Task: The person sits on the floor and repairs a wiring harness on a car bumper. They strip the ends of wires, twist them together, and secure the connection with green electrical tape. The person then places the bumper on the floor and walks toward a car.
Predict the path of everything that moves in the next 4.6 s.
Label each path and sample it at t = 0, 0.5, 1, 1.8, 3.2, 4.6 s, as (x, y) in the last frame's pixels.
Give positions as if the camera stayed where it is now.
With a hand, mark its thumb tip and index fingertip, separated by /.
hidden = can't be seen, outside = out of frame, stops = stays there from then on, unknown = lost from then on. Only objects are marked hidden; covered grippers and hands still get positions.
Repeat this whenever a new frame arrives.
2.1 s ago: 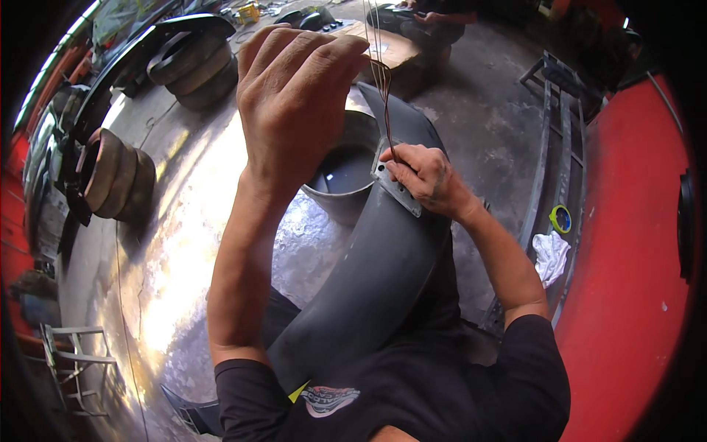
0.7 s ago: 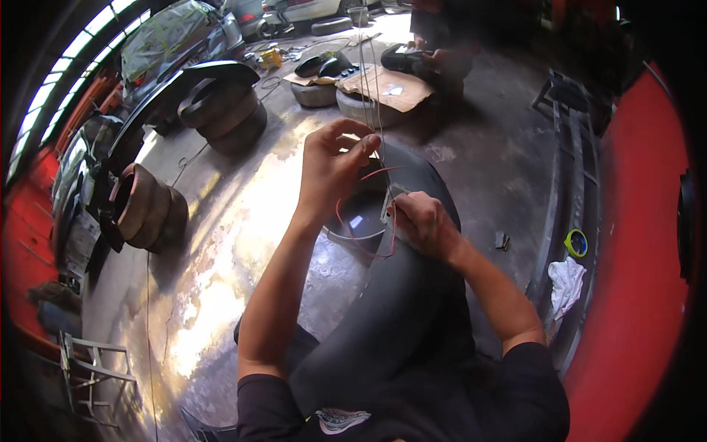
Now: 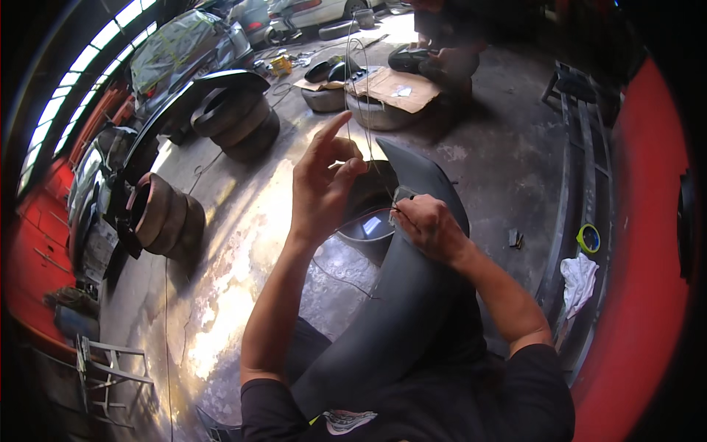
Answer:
long stiff metal wire: (362, 105) (360, 103) (350, 107) (367, 101) (413, 93) (419, 105)
red and black electrical wires: (353, 221) (352, 205) (355, 211) (362, 213) (387, 217) (387, 217)
left hand: (360, 164)/(347, 115) (356, 121)/(362, 110) (334, 57)/(350, 38) (378, 164)/(385, 148) (409, 173)/(409, 159) (412, 172)/(422, 169)
right hand: (396, 213)/(406, 215) (394, 216)/(405, 218) (395, 217)/(405, 219) (394, 216)/(401, 214) (415, 160)/(407, 159) (419, 162)/(423, 158)

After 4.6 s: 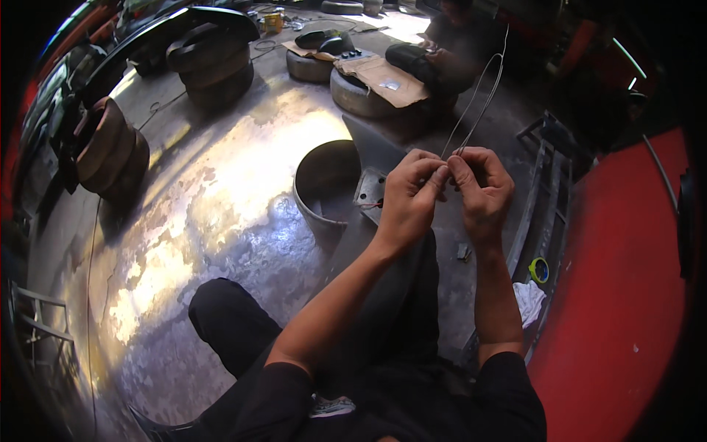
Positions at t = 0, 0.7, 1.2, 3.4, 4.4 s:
long stiff metal wire: (475, 110) (458, 151) (455, 151) (466, 127) (510, 130)
left hand: (446, 169)/(451, 169) (444, 173)/(450, 173) (442, 176)/(447, 175) (443, 176)/(450, 172) (454, 186)/(459, 187)
right hand: (455, 162)/(457, 159) (452, 210)/(447, 210) (442, 196)/(429, 178) (445, 158)/(436, 145) (529, 67)/(502, 54)

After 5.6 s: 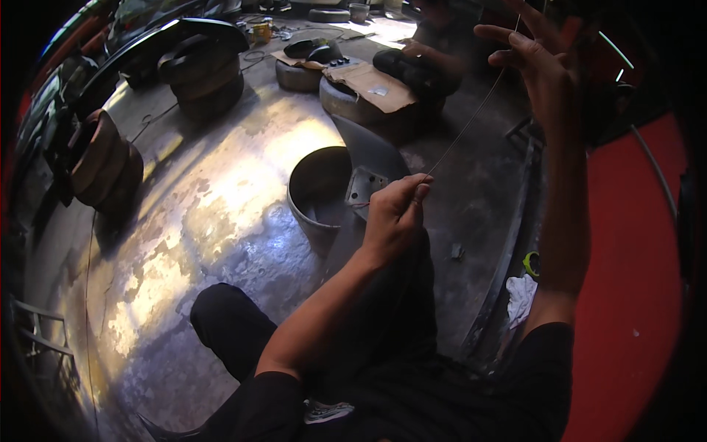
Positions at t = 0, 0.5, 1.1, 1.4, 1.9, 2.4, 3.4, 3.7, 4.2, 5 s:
dark grey curved bumper panel: (365, 304) (365, 304) (365, 304) (363, 314) (365, 303) (318, 345) (384, 273) (391, 268) (397, 270) (401, 270)
long stiff metal wire: (475, 110) (446, 165) (407, 142) (397, 144) (431, 118) (449, 131) (481, 157) (484, 147) (477, 136) (457, 128)
red and black electrical wires: (358, 206) (358, 206) (358, 206) (358, 206) (358, 206) (358, 206) (415, 192) (430, 167) (448, 144) (458, 122)
left hand: (426, 188)/(427, 180) (429, 208)/(438, 207) (400, 221)/(389, 196) (390, 233)/(380, 210) (345, 313)/(329, 282) (351, 308)/(334, 289) (403, 222)/(397, 214) (422, 171)/(410, 155) (453, 129)/(455, 124) (470, 95)/(491, 76)
right hand: (519, 38)/outside (451, 50)/(434, 22) (379, 169)/(366, 146) (368, 182)/(357, 167) (392, 185)/(382, 181) (449, 170)/(435, 160) (460, 176)/(440, 183) (455, 179)/(441, 177) (446, 181)/(442, 181) (436, 191)/(433, 185)

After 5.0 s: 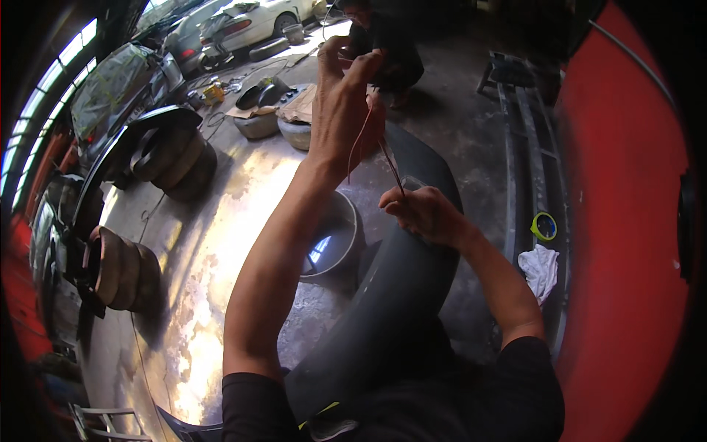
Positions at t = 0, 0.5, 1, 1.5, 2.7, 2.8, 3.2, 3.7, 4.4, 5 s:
dark grey curved bumper panel: (370, 315) (372, 320) (371, 318) (371, 321) (372, 324) (373, 323) (369, 323) (368, 332) stops
long stiff metal wire: (381, 138) (351, 105) (355, 109) (367, 104) (359, 94) (360, 91) (358, 92) (360, 107) (345, 93) (357, 137)
red and black electrical wires: (376, 133) (362, 122) (361, 125) (366, 143) (362, 105) (365, 102) (367, 108) (371, 119) (356, 122) (368, 165)
left hand: (375, 95)/(384, 60) (343, 87)/(332, 59) (339, 82)/(347, 87) (370, 110)/(377, 112) (352, 81)/(351, 73) (358, 78)/(357, 70) (354, 70)/(349, 65) (346, 71)/(344, 61) (330, 41)/(341, 42) (341, 35)/(348, 36)
right hand: (394, 210)/(388, 206) (391, 203)/(397, 218) (400, 198)/(405, 223) (395, 199)/(404, 222) (392, 205)/(400, 219) (391, 206)/(401, 219) (396, 195)/(386, 206) (390, 183)/(376, 192) (390, 200)/(380, 213) (396, 201)/(381, 212)

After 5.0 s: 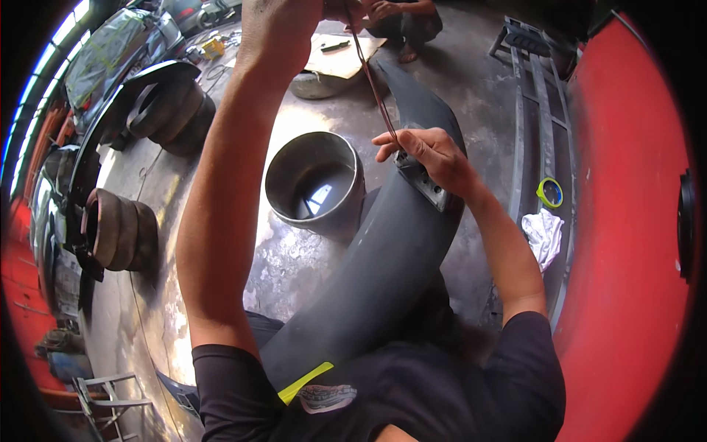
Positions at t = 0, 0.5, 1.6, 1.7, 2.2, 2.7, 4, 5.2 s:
dark grey curved bumper panel: (359, 287) (367, 298) (323, 314) (319, 313) (304, 315) (307, 310) (286, 303) (255, 306)
long stiff metal wire: (362, 61) (352, 66) (326, 138) (311, 141) (274, 102) (280, 140) (276, 186) (291, 93)
red and black electrical wires: (373, 88) (368, 100) (337, 170) (325, 172) (288, 136) (290, 168) (283, 199) (243, 121)
left hand: outside outside (269, 33)/(280, 16) (268, 29)/(271, 13) (223, 57)/(249, 43) (215, 107)/(242, 83) (165, 133)/(182, 92) (184, 137)/(206, 107)
right hand: (403, 134)/(385, 148) (398, 187)/(394, 153) (360, 230)/(346, 199) (358, 227)/(344, 198) (349, 220)/(334, 198) (353, 223)/(341, 208) (327, 231)/(325, 211) (311, 212)/(329, 224)

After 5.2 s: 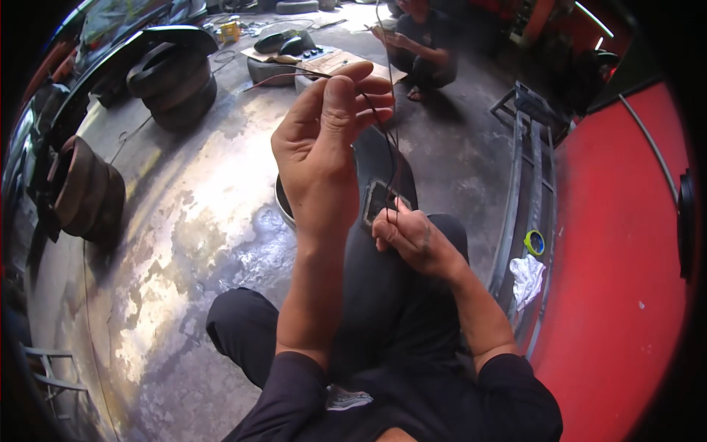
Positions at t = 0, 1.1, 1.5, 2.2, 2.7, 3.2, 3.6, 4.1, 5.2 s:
long stiff metal wire: (392, 99) (430, 87) (482, 84) (461, 82) (479, 77) (493, 75) (484, 78) (510, 69) (502, 70)
red and black electrical wires: (370, 105) (430, 133) (455, 150) (459, 148) (466, 146) (468, 150) (466, 160) (465, 171) (476, 143)
left hand: (343, 86)/(366, 71) (430, 153)/(443, 147) (449, 162)/(462, 162) (441, 155)/(452, 147) (455, 160)/(465, 153) (461, 167)/(472, 164) (464, 172)/(473, 175) stops
right hand: (381, 220)/(387, 236) (394, 220)/(392, 227) (475, 177)/(483, 141) (483, 153)/(478, 157) (477, 121)/(464, 123) (484, 129)/(491, 92) (478, 135)/(487, 94) (488, 133)/(500, 89) (471, 131)/(451, 145)

